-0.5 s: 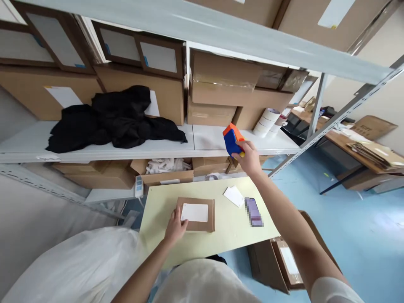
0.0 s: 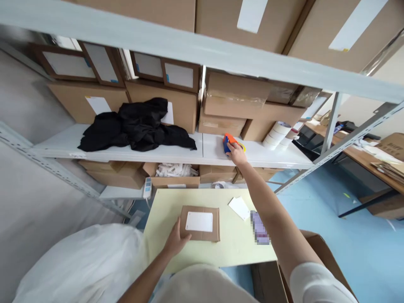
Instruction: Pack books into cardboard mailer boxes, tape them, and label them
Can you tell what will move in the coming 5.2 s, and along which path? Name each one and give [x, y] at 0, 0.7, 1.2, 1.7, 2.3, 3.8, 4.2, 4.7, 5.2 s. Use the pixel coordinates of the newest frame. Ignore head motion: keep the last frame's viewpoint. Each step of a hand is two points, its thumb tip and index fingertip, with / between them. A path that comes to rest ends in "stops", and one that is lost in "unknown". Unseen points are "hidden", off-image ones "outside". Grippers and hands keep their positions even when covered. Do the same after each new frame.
small cardboard mailer box: [200, 223] [199, 221] [205, 221] [202, 220] [208, 220] stops
white shipping label: [238, 209] [238, 209] [238, 209] [238, 209] [233, 212] [230, 206] [227, 197] [238, 211] [231, 215]
white shipping label: hidden hidden hidden hidden hidden [248, 206] [239, 208] hidden hidden
left hand: [188, 233]/[179, 217] [192, 238]/[186, 228] [193, 220]/[191, 225] [199, 220]/[188, 212] [225, 217]/[220, 207] [239, 200]/[238, 204] [231, 187]/[229, 190] [238, 216]/[233, 213] [220, 236]/[221, 235]
right hand: [228, 152]/[227, 142] [214, 236]/[218, 215] [222, 220]/[223, 220] [234, 220]/[233, 213] [240, 221]/[234, 219] [246, 210]/[242, 209] [249, 216]/[241, 214] [247, 205]/[245, 197] [219, 245]/[214, 234]

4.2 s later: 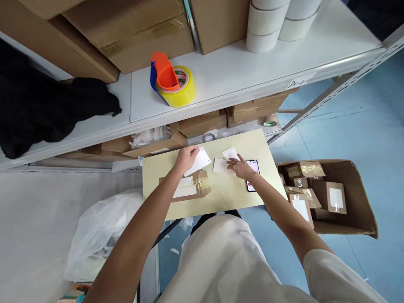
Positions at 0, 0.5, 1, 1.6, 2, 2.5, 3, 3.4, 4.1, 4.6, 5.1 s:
white shipping label: [199, 161] [195, 189] [154, 218] [139, 248] [136, 254] [135, 255] [126, 240] [127, 228] [179, 194] [169, 199] [162, 214]
left hand: [198, 150]/[200, 152] [181, 203]/[186, 192] [142, 241]/[153, 232] [126, 255]/[139, 247] [125, 259]/[137, 252] [120, 263]/[135, 252] [127, 257]/[138, 253] [126, 249]/[133, 249] [120, 158]/[123, 159] [130, 151]/[125, 142] [154, 227]/[159, 225]
right hand: [235, 171]/[226, 170] [203, 181]/[206, 167] [146, 246]/[138, 236] [141, 256]/[136, 247] [136, 262]/[131, 254] [136, 263]/[131, 254] [127, 262]/[132, 252] [131, 248]/[135, 244] [183, 213]/[189, 212] [172, 210]/[178, 209] [155, 238]/[160, 221]

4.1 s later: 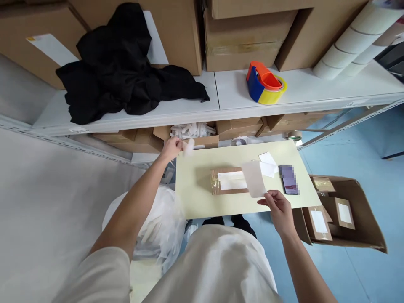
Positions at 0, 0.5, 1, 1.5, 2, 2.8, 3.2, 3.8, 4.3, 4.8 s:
small cardboard mailer box: [231, 180] [231, 180] [231, 180] [231, 180] [231, 180] [230, 179] [233, 176] [234, 180] [233, 181] [239, 192]
white shipping label: [253, 178] [248, 180] [259, 188] [262, 198] [236, 183] [232, 180] [233, 180] [236, 180] [234, 180] [239, 192]
left hand: [181, 143]/[182, 144] [188, 139]/[182, 130] [249, 201]/[252, 200] [248, 204]/[244, 207] [222, 183]/[222, 185] [220, 180]/[210, 173] [235, 186]/[235, 173] [229, 188]/[227, 174] [222, 186]/[214, 176] [224, 188]/[218, 178]
right hand: [266, 193]/[266, 195] [258, 189]/[258, 191] [263, 206]/[257, 195] [280, 188]/[277, 191] [251, 178]/[251, 181] [246, 176]/[245, 170] [235, 184]/[235, 170] [230, 199]/[231, 181] [260, 180]/[265, 174] [263, 197]/[262, 193]

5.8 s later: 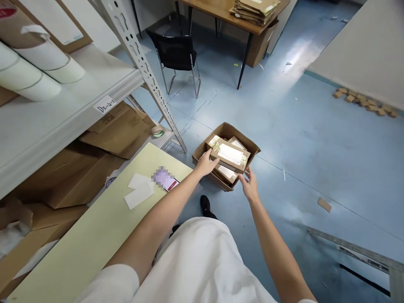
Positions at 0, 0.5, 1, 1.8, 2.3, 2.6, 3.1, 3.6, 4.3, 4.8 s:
small cardboard mailer box: [230, 155] [218, 160] stops
left hand: [218, 159]/[212, 149] [151, 228]/[149, 217] outside outside outside outside outside outside outside outside
right hand: [240, 174]/[248, 166] [187, 200]/[188, 192] outside outside outside outside outside outside outside outside/[43, 292]

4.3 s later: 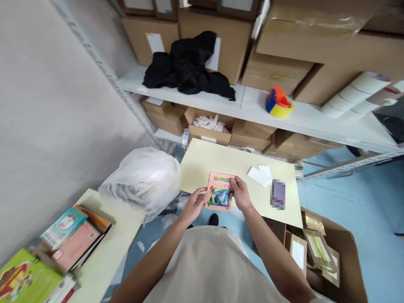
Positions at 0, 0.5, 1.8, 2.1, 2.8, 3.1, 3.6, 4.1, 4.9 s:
small pink picture book: [220, 191] [235, 174] [238, 161] [241, 164] [242, 165] [244, 166] [245, 165] [243, 164] [206, 154]
left hand: [209, 195]/[210, 190] [224, 181]/[222, 182] [229, 166]/[228, 167] [231, 169]/[230, 170] [231, 172]/[228, 172] [235, 174]/[234, 173] [234, 169]/[233, 170] [233, 170]/[231, 167] [199, 158]/[200, 155]
right hand: [232, 177]/[229, 181] [251, 164]/[246, 163] [250, 152]/[247, 149] [255, 153]/[252, 153] [258, 156]/[255, 155] [256, 155]/[254, 153] [250, 151]/[247, 150] [253, 169]/[252, 159] [211, 157]/[213, 156]

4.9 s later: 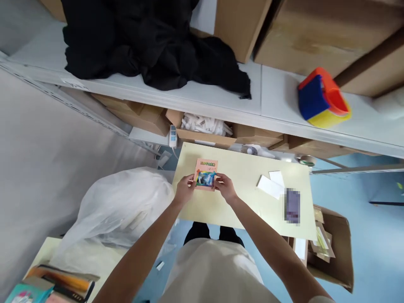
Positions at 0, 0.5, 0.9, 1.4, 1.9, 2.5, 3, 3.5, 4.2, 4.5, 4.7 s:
blue and orange tape dispenser: [323, 99] [323, 99] [323, 99] [323, 99] [314, 101] [294, 182] [260, 207] [261, 195] [267, 197] [266, 200] [266, 200]
small pink picture book: [206, 174] [189, 156] stops
left hand: [197, 182]/[197, 175] [180, 163]/[184, 161] [180, 163]/[183, 158] [210, 175]/[210, 169] [332, 98]/[305, 88] [302, 205]/[288, 182] [262, 217]/[256, 205] unknown
right hand: [213, 181]/[214, 175] [198, 164]/[196, 159] [197, 164]/[196, 157] [237, 185]/[235, 180] [349, 97]/[335, 102] [309, 206]/[317, 190] [269, 220]/[272, 210] [269, 209]/[273, 200] [269, 211]/[271, 199] [245, 211]/[241, 201] [216, 216]/[210, 212]

